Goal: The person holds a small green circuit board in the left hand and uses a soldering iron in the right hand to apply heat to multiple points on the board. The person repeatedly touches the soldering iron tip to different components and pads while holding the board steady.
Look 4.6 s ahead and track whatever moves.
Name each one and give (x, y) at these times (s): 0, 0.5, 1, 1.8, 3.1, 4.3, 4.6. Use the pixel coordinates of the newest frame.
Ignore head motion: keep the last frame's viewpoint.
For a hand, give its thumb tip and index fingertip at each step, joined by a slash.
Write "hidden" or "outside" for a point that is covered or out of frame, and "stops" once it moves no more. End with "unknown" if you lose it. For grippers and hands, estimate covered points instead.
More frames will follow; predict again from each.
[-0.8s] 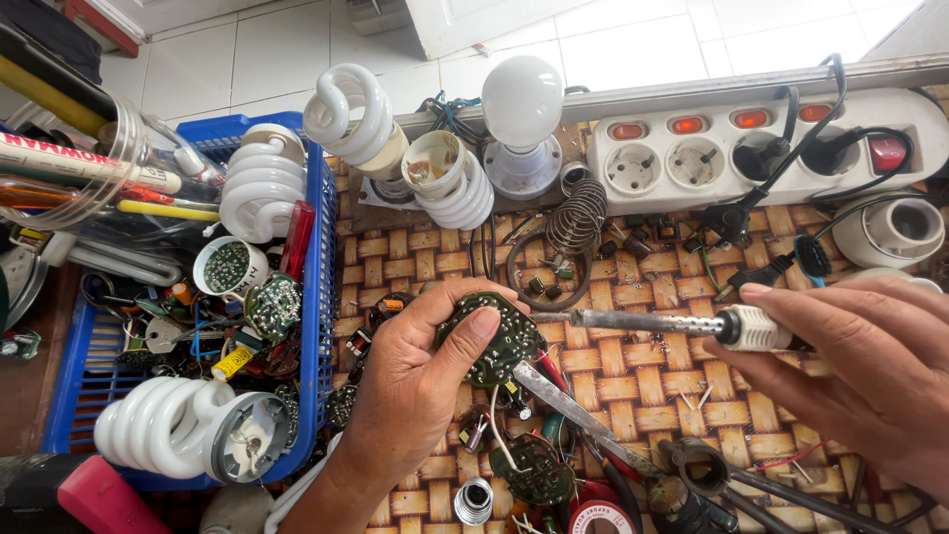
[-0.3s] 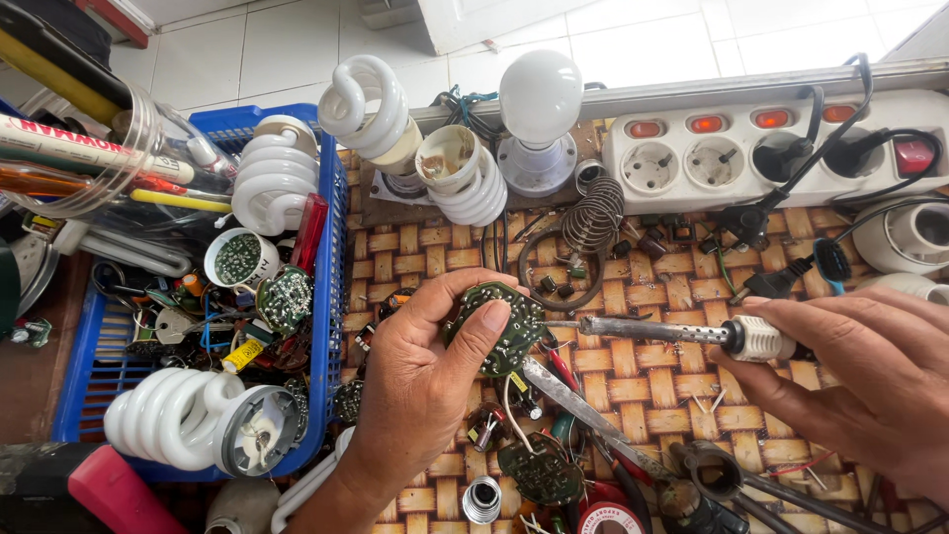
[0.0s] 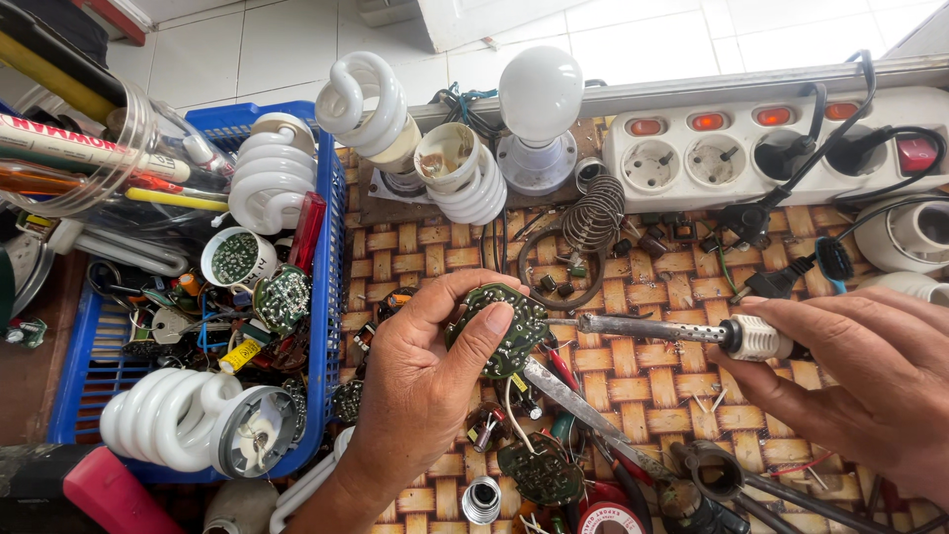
small round green circuit board: (503, 332) (502, 330) (497, 328) (496, 328) (484, 340) (498, 341) (498, 340)
soldering iron with white collar: (731, 335) (729, 333) (720, 336) (721, 334) (749, 349) (731, 338) (731, 337)
left hand: (501, 311)/(516, 292) (502, 310)/(513, 291) (499, 307)/(510, 292) (496, 304)/(507, 292) (463, 316)/(491, 298) (495, 329)/(497, 299) (499, 331)/(497, 297)
right hand: (726, 353)/(755, 310) (726, 362)/(756, 310) (725, 369)/(748, 306) (731, 361)/(758, 307) (733, 373)/(768, 304) (721, 372)/(749, 310) (719, 366)/(748, 309)

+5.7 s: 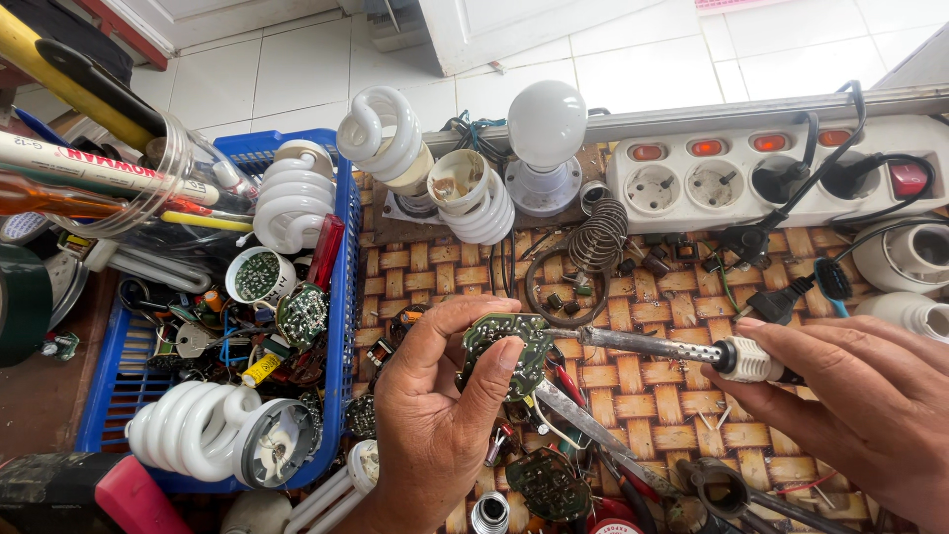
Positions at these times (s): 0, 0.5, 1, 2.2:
small round green circuit board: (507, 356) (504, 355) (499, 349) (480, 342)
soldering iron with white collar: (724, 356) (723, 356) (739, 357) (731, 314)
left hand: (509, 345)/(504, 314) (505, 342)/(506, 313) (496, 335)/(502, 306) (461, 306)/(487, 286)
right hand: (739, 410)/(744, 321) (738, 415)/(739, 322) (729, 391)/(749, 320) (724, 335)/(768, 303)

